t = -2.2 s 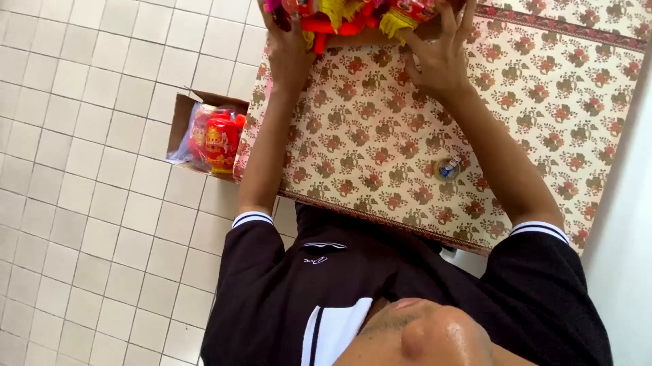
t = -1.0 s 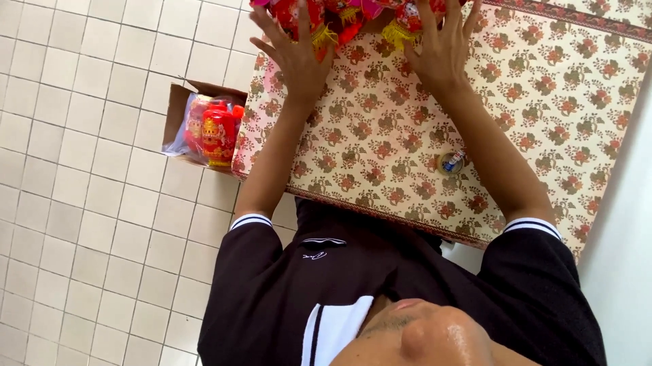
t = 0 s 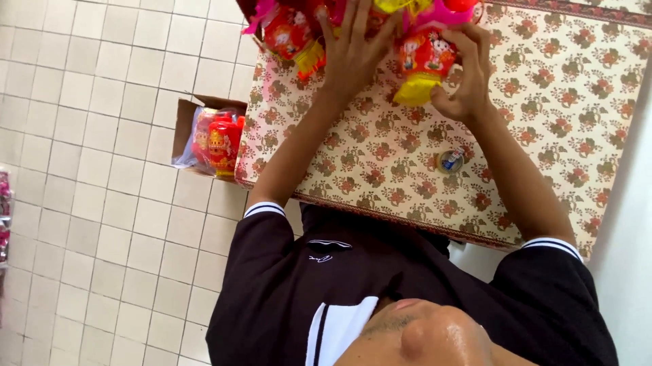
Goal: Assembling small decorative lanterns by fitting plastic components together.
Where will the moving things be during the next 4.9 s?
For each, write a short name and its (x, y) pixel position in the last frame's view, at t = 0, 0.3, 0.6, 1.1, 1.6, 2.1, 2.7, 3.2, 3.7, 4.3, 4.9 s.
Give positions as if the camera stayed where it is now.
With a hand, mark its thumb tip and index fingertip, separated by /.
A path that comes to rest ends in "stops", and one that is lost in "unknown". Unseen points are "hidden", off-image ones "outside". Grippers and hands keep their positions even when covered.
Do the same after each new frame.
red lantern with pink roof and yellow fringe: (426, 55) (447, 84) (468, 77) (461, 81) (452, 85) (444, 81) (530, 79) (486, 88) (460, 84) (466, 88) (466, 88)
red plastic lantern handle: hidden (406, 36) (393, 63) (387, 78) (387, 78) (384, 76) (377, 93) (386, 104) (412, 124) (413, 137) (418, 139)
red lantern with pink roof and yellow fringe: hidden hidden hidden (265, 25) (265, 58) (314, 66) (318, 71) stops
left hand: (400, 33)/(396, 13) (396, 24)/outside (380, 32)/(401, 16) (371, 46)/(381, 22) (250, 50)/(218, 33) (325, 81)/(259, 47) (414, 102)/(415, 81) (401, 115)/(420, 88) (418, 137)/(426, 112) (423, 146)/(426, 130) (429, 141)/(429, 130)
right hand: (430, 82)/(445, 34) (470, 110)/(461, 59) (520, 90)/(486, 59) (476, 98)/(484, 84) (468, 99)/(476, 92) (479, 79)/(451, 79) (579, 72)/(523, 44) (531, 91)/(503, 87) (461, 114)/(490, 80) (435, 138)/(440, 124) (433, 139)/(440, 136)

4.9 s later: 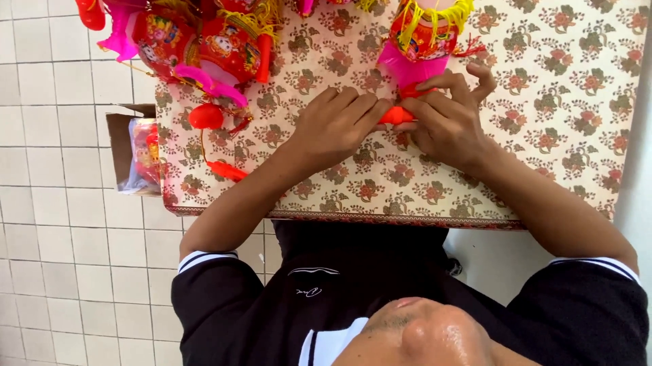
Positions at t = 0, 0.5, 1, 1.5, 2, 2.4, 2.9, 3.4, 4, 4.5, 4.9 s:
red plastic lantern handle: (375, 116) (379, 106) (379, 104) (381, 111) (372, 114) (374, 112) (373, 112) (371, 117) (371, 115) (365, 99) (361, 100)
left hand: (388, 118)/(384, 102) (392, 129)/(378, 96) (386, 112)/(380, 88) (391, 128)/(383, 108) (388, 134)/(380, 99) (387, 123)/(375, 106) (387, 122)/(378, 104) (389, 141)/(381, 111) (380, 131)/(385, 106) (378, 112)/(374, 88) (369, 111)/(376, 104)
right hand: (392, 115)/(402, 107) (401, 115)/(409, 96) (400, 109)/(411, 93) (398, 115)/(410, 100) (392, 113)/(404, 103) (394, 108)/(404, 105) (390, 110)/(402, 106) (391, 111)/(399, 108) (391, 110)/(397, 109) (404, 95)/(417, 88) (393, 106)/(405, 99)

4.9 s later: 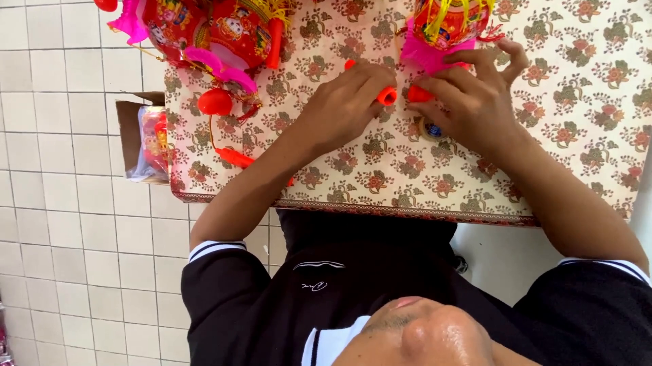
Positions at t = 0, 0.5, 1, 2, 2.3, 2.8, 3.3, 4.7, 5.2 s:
red plastic lantern handle: (373, 85) (382, 93) (376, 97) (380, 100) (383, 97) (385, 103) (380, 116) (385, 117) (388, 120)
left hand: (381, 96)/(390, 88) (399, 104)/(405, 79) (398, 119)/(403, 66) (395, 106)/(406, 90) (380, 101)/(397, 95) (392, 117)/(407, 87) (402, 124)/(406, 109) (402, 130)/(407, 106) (406, 136)/(409, 107)
right hand: (406, 92)/(420, 85) (437, 84)/(441, 88) (436, 115)/(445, 111) (424, 105)/(419, 93) (410, 102)/(412, 93) (407, 103)/(413, 108) (411, 125)/(408, 120) (408, 128)/(413, 110) (409, 132)/(419, 110)

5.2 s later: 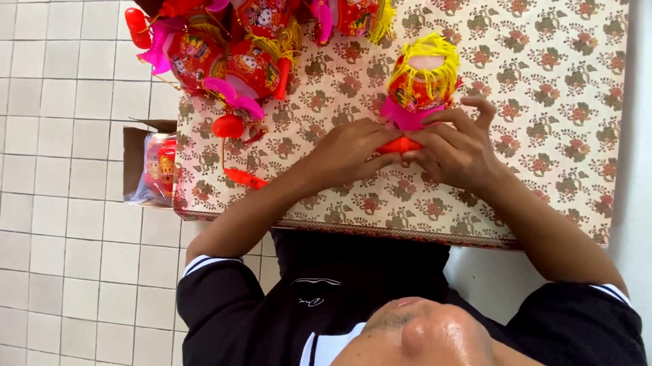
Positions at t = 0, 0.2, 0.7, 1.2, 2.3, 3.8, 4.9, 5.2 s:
red lantern with pink roof and yellow fringe: (422, 83) (422, 83) (422, 83) (422, 83) (422, 83) (410, 51) (452, 99) (450, 99)
red plastic lantern handle: (383, 145) (378, 139) (380, 131) (379, 132) (377, 131) (362, 106) (352, 76) (353, 82)
left hand: (399, 160)/(401, 135) (394, 153)/(386, 131) (393, 144)/(381, 121) (390, 143)/(382, 122) (389, 139)/(373, 132) (370, 100)/(377, 98) (340, 85)/(360, 65) (339, 89)/(370, 83)
right hand: (401, 156)/(409, 137) (403, 151)/(413, 133) (409, 139)/(418, 121) (408, 136)/(415, 119) (400, 135)/(409, 124) (431, 98)/(429, 73) (465, 111)/(457, 75) (469, 109)/(461, 77)

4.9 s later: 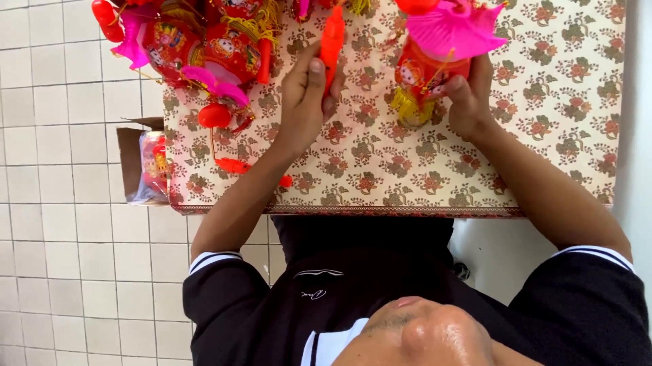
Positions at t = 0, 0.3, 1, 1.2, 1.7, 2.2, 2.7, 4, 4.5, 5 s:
red lantern with pink roof and yellow fringe: (436, 65) (434, 65) (434, 64) (437, 57) (451, 35) (455, 14) stops
red plastic lantern handle: (330, 51) (331, 56) (333, 55) (335, 56) (343, 74) (357, 96) (370, 115) (370, 105) (367, 110) (366, 110)
left hand: (318, 61)/(338, 38) (316, 65)/(349, 57) (324, 61)/(352, 44) (327, 63)/(351, 47) (355, 82)/(347, 60) (361, 104)/(361, 80) (372, 123)/(373, 106) (376, 113)/(373, 98) (381, 117)/(368, 103) (380, 124)/(373, 97)
right hand: (451, 77)/(443, 40) (456, 75)/(447, 42) (442, 77)/(447, 49) (433, 73)/(456, 24) (428, 54)/(454, 7) (410, 81)/(412, 58) (382, 113)/(393, 103) (388, 99)/(400, 96) (388, 98)/(395, 100) (386, 99)/(392, 98)

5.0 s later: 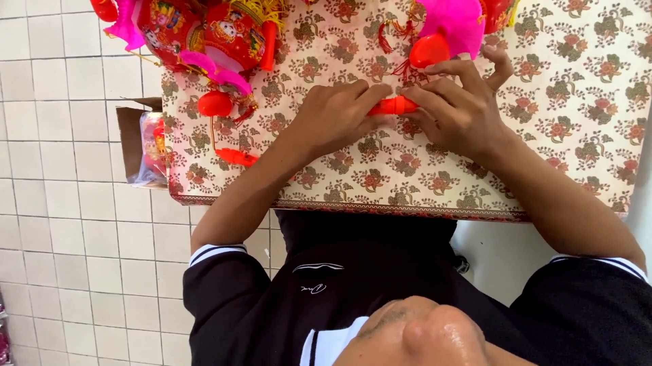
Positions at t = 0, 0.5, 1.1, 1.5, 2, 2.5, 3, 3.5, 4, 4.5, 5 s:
red plastic lantern handle: (377, 107) (376, 104) (377, 105) (379, 101) (376, 106) (369, 110) (361, 106) (370, 106) (355, 95) (354, 84) (360, 89)
left hand: (391, 123)/(385, 92) (394, 119)/(387, 84) (389, 116)/(385, 90) (390, 113)/(383, 94) (385, 116)/(380, 100) (385, 124)/(380, 100) (384, 113)/(382, 97) (386, 116)/(394, 92) (385, 105)/(389, 107) (375, 96)/(377, 76) (375, 97)/(370, 81)
right hand: (399, 94)/(406, 95) (397, 94)/(407, 93) (397, 92)/(406, 93) (396, 96)/(407, 94) (394, 112)/(400, 96) (388, 123)/(388, 104) (396, 113)/(397, 102) (400, 109)/(397, 92) (396, 108)/(403, 98) (428, 91)/(435, 82) (414, 124)/(422, 116)

